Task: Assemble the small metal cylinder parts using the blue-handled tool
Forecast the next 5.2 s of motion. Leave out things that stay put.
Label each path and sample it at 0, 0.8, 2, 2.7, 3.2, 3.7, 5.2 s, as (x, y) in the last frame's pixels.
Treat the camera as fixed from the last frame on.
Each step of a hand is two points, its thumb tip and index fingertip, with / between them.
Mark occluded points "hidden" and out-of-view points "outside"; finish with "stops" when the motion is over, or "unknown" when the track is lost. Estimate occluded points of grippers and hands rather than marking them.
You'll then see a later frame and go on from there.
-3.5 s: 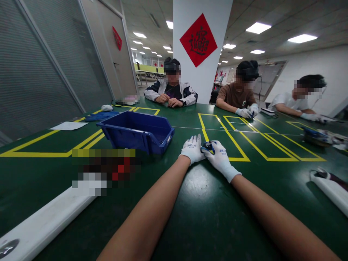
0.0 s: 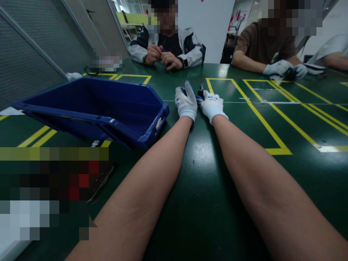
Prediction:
black cylindrical part with metal tip: (201, 93) (208, 92) (202, 90) (289, 148) (215, 154) (228, 180) (228, 155)
left hand: (188, 85)/(190, 88) (211, 152)/(201, 145) (209, 140)/(202, 137) (220, 147)/(209, 139) unknown
right hand: (198, 99)/(204, 95) (223, 157)/(222, 138) (194, 94)/(207, 84) (266, 143)/(274, 135) (202, 154)/(204, 140) (229, 151)/(232, 124) (233, 148)/(231, 123)

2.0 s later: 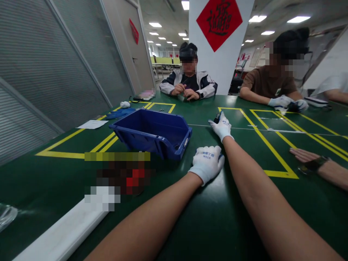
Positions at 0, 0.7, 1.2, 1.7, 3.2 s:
black cylindrical part with metal tip: (217, 118) (288, 167) (231, 165) (241, 177) (239, 165)
left hand: (224, 157)/(218, 154) (233, 162)/(224, 155) unknown
right hand: (211, 121)/(221, 114) (271, 163)/(279, 157) (220, 166)/(221, 156) (240, 162)/(241, 146) (243, 161)/(241, 145)

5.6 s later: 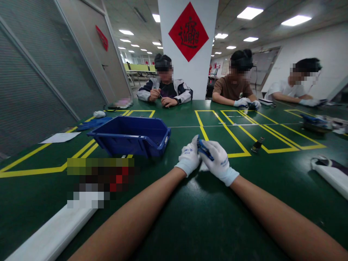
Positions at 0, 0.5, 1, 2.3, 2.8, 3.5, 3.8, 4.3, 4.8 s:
black cylindrical part with metal tip: (200, 148) (207, 147) (200, 146) (197, 146) (197, 145) (192, 143) (189, 131) (187, 120) (188, 120)
left hand: (203, 149)/(199, 140) (205, 153)/(203, 148) (203, 154)/(201, 142) (198, 149)/(199, 146) (199, 149)/(197, 143) (191, 146)/(182, 130) (190, 138)/(180, 126) (189, 128)/(183, 123) (190, 124)/(187, 123)
right hand: (201, 153)/(201, 141) (209, 143)/(209, 136) (201, 148)/(199, 141) (199, 149)/(198, 140) (200, 147)/(199, 139) (190, 146)/(191, 141) (188, 136)/(189, 132) (186, 124)/(188, 122) (188, 121)/(189, 119)

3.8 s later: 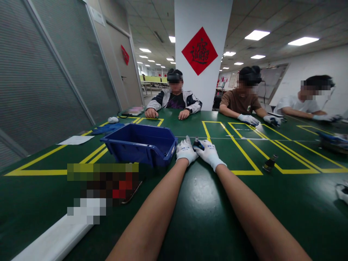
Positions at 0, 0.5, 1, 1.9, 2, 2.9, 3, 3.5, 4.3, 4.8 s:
black cylindrical part with metal tip: (198, 144) (196, 132) (197, 131) (199, 129) (199, 129) (195, 132) (195, 131) (198, 131) stops
black cylindrical part with metal tip: (270, 165) (270, 165) (270, 165) (270, 165) (270, 165) (270, 165) (270, 165) (270, 165) (272, 160) (208, 156)
left hand: (197, 150)/(188, 136) (196, 139)/(190, 134) (197, 135)/(195, 133) (193, 128)/(192, 129) (192, 129)/(190, 130) (192, 128)/(188, 130) (190, 128)/(187, 129) (187, 130)/(186, 133) (204, 156)/(200, 155) (210, 167)/(208, 156)
right hand: (195, 148)/(197, 143) (194, 135)/(196, 133) (195, 131)/(197, 130) (198, 128)/(199, 123) unknown

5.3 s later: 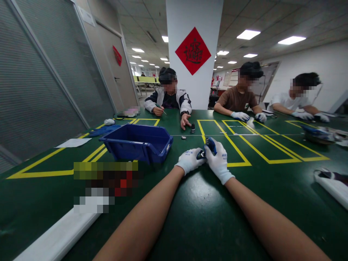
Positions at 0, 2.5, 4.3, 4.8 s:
right hand: (207, 147)/(209, 139) (276, 151)/(280, 150) unknown

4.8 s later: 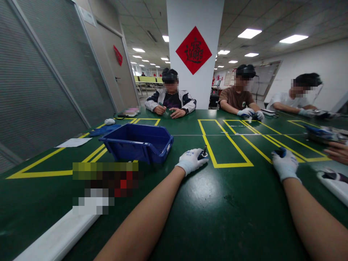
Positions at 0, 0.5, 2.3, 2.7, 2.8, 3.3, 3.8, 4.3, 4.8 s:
small dark housing part: hidden hidden hidden (283, 149) (265, 146) (218, 149) (215, 149) stops
right hand: (274, 152)/(282, 150) (270, 149)/(273, 148) unknown

